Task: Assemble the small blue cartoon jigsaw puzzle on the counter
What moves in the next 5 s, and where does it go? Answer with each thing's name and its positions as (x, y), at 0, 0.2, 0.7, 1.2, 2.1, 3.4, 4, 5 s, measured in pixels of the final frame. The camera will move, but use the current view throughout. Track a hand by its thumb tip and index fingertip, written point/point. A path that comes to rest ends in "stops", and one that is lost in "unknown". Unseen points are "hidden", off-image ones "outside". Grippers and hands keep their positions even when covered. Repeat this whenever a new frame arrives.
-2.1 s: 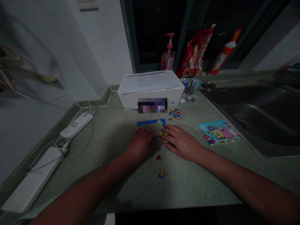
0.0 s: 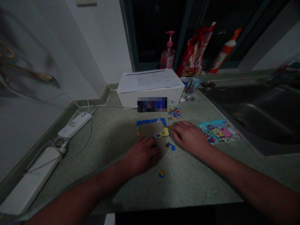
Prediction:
red and dark puzzle piece: (159, 158) (159, 158) (159, 158) (158, 158) (157, 159) hidden hidden (153, 137)
left hand: (160, 155)/(160, 154) (159, 155)/(158, 155) (153, 148)/(155, 149) (160, 162)/(159, 161) (157, 161)/(157, 159) (158, 154)/(163, 152) (157, 150)/(161, 149) (151, 140)/(153, 138)
right hand: (172, 131)/(169, 131) (172, 131)/(170, 131) (171, 134)/(170, 137) (171, 135)/(170, 136) (167, 137)/(166, 138) (163, 150)/(166, 153) (163, 149)/(163, 149) (163, 146)/(157, 141)

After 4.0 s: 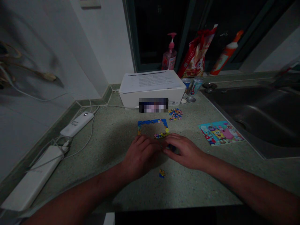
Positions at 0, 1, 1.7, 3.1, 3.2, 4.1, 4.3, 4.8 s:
left hand: (158, 151)/(162, 149) (152, 140)/(154, 138) (152, 139)/(155, 138) (150, 139)/(152, 140) (150, 140)/(152, 140) (156, 151)/(157, 151) stops
right hand: (164, 149)/(164, 150) (163, 146)/(158, 141) (164, 147)/(158, 141) (168, 137)/(163, 136) (169, 136)/(164, 135) (171, 135)/(167, 135) stops

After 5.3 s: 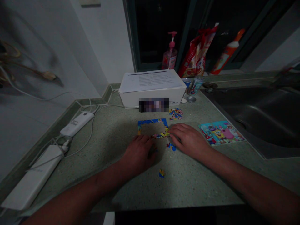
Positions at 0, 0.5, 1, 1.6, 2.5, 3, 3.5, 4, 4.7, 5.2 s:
left hand: (153, 152)/(156, 145) (153, 151)/(156, 146) (153, 152)/(157, 146) (153, 154)/(154, 151) (153, 154)/(155, 151) (153, 154)/(154, 152) (154, 154)/(155, 151) (153, 153)/(155, 151) (156, 149)/(159, 147) (162, 154)/(165, 151)
right hand: (171, 135)/(168, 134) (171, 135)/(168, 135) (171, 135)/(168, 135) (171, 135)/(168, 135) (171, 145)/(168, 145) (174, 144)/(170, 145) (174, 144)/(172, 145) (175, 145)/(173, 145) (168, 146)/(165, 144) (164, 153)/(166, 149)

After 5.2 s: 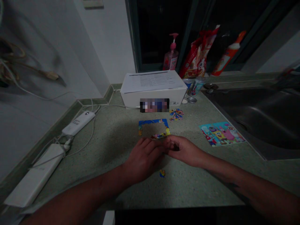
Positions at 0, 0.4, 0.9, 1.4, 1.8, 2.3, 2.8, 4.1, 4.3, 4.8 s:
yellow and blue puzzle piece: (162, 173) (162, 173) (162, 173) (162, 173) (162, 173) (162, 173) (162, 173) (162, 173) (162, 172) (161, 160)
blue and pink puzzle piece: (165, 147) (158, 142) (151, 137) (151, 137) (151, 137) hidden hidden (150, 137) stops
left hand: (163, 154)/(166, 152) (161, 152)/(166, 147) (149, 140)/(153, 139) (149, 139)/(153, 139) (149, 139)/(153, 139) (150, 139)/(154, 139) (149, 142)/(153, 141) (162, 174)/(160, 169) (163, 178)/(161, 174) (162, 175)/(162, 177)
right hand: (165, 153)/(166, 150) (163, 151)/(164, 148) (168, 142)/(161, 137) (166, 147)/(158, 139) (166, 147)/(158, 139) (165, 147)/(158, 139) (168, 141)/(162, 136) (170, 137)/(165, 133) stops

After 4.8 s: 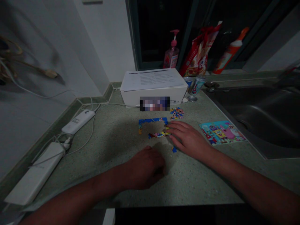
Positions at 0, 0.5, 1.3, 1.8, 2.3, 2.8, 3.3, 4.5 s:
yellow and blue puzzle piece: (161, 159) (159, 147) (162, 164) stops
mostly blue puzzle piece: (174, 150) (174, 150) (174, 151) (174, 150) (169, 154) (165, 154) hidden (147, 136)
left hand: (162, 174)/(162, 176) (155, 146)/(157, 147) (158, 161)/(164, 164) (160, 162)/(164, 163) (160, 158)/(165, 155) (161, 155)/(163, 155) (163, 156)/(166, 155) (147, 138)/(149, 139)
right hand: (170, 136)/(164, 133) (168, 142)/(162, 141) (177, 150)/(175, 149) (178, 150)/(177, 149) (173, 156)/(172, 154) (165, 156)/(168, 155) (166, 154)/(169, 155) (165, 148)/(164, 149)

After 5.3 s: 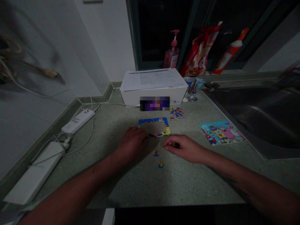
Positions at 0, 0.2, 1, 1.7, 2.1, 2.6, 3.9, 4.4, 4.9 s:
blue and orange puzzle piece: (156, 153) (156, 153) (156, 153) hidden hidden hidden (140, 134) (141, 136) (141, 136)
left hand: (147, 138)/(148, 141) (147, 139)/(149, 141) (144, 137)/(147, 137) (153, 156)/(154, 155) (153, 156)/(154, 154) (150, 154)/(153, 153) (144, 135)/(144, 136) (143, 140)/(143, 137) (142, 138)/(144, 137)

